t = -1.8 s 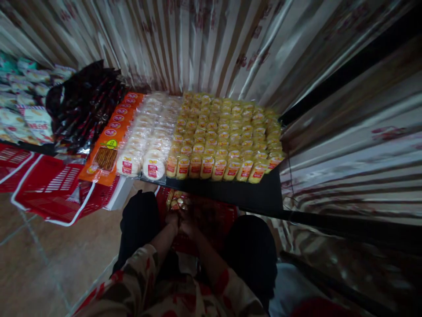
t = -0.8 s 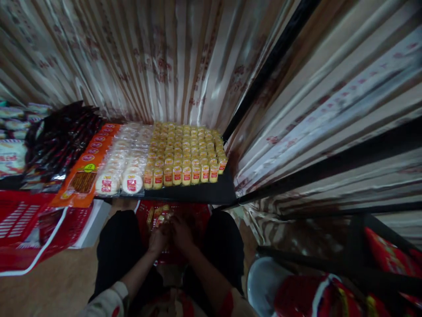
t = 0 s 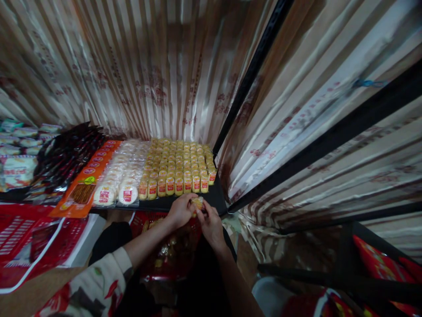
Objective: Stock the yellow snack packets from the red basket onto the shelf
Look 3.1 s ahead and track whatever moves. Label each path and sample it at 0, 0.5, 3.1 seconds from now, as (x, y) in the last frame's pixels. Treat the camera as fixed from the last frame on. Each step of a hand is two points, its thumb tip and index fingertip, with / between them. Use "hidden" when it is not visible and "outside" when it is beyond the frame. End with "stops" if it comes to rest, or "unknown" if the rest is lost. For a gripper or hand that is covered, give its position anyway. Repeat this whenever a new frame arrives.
yellow snack packet with red label: (197, 203) (219, 183) (212, 177)
left hand: (193, 205)/(198, 198) (215, 185)/(218, 179) (208, 199)/(212, 189)
right hand: (199, 210)/(201, 200) (215, 192)/(224, 183) (223, 158)/(210, 157)

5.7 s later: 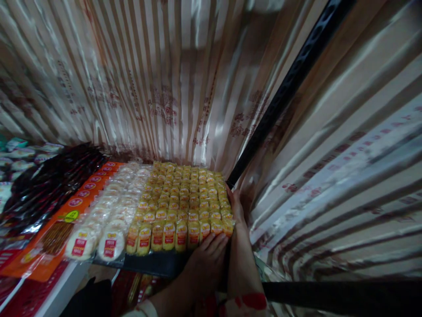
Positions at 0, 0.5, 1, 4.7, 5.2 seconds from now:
left hand: (226, 269)/(230, 248) (214, 248)/(219, 235) (191, 197)/(185, 184) unknown

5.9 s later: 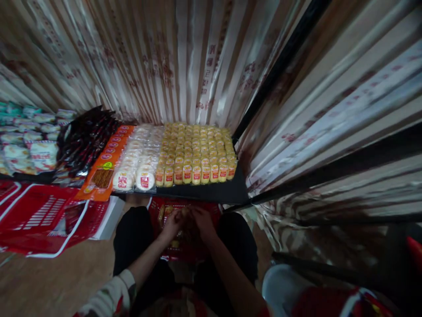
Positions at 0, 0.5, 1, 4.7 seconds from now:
yellow snack packet with red label: (185, 214) (190, 212) (209, 203) hidden
left hand: (182, 219)/(185, 212) (190, 220)/(189, 213) (210, 204)/(208, 202) (239, 186)/(248, 187)
right hand: (191, 208)/(187, 209) (198, 220)/(196, 210) (211, 213)/(213, 200) (238, 165)/(243, 155)

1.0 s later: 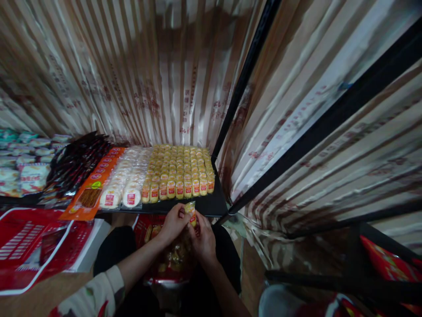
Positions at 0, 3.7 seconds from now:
left hand: (190, 214)/(188, 213) (213, 196)/(221, 196)
right hand: (191, 223)/(194, 211) (215, 178)/(219, 170)

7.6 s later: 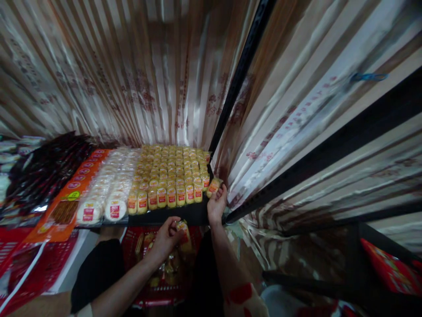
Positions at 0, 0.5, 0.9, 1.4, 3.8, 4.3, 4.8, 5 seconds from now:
yellow snack packet with red label: (184, 236) (187, 232) (205, 163) (213, 155) (207, 159) stops
left hand: (185, 229)/(180, 221) (188, 226)/(183, 217) (204, 164)/(204, 156) (213, 157)/(216, 151) (159, 248)/(159, 250) (157, 256)/(157, 256) (157, 251)/(157, 244) (160, 248)/(161, 243)
right hand: (215, 193)/(222, 185) (210, 193)/(212, 184) (208, 192)/(211, 185) (207, 191)/(210, 186) (154, 264)/(153, 252) (156, 258)/(155, 250) (160, 250)/(159, 245) (160, 257)/(157, 250)

